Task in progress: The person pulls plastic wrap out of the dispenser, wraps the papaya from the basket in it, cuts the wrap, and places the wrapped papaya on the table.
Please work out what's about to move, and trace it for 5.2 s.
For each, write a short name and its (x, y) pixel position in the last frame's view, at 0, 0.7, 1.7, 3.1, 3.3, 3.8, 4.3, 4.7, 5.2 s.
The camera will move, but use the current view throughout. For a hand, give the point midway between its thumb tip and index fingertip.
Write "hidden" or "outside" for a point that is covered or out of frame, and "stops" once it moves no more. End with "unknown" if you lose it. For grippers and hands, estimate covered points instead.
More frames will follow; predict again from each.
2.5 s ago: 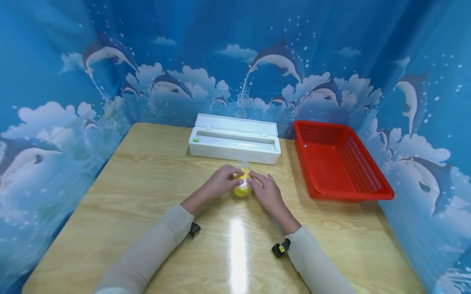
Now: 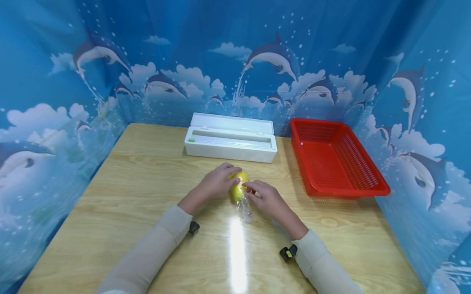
right hand: (243, 191) (242, 213) (234, 215) (238, 181) (241, 177) stops

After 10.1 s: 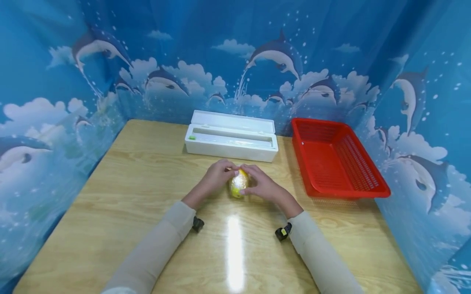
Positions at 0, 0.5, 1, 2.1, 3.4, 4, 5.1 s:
yellow papaya in plastic wrap: (238, 184) (238, 183) (238, 184) (237, 183) (231, 182) (228, 179) (239, 181)
left hand: (238, 172) (240, 173) (240, 173) (238, 172) (224, 173) (218, 174) (233, 178)

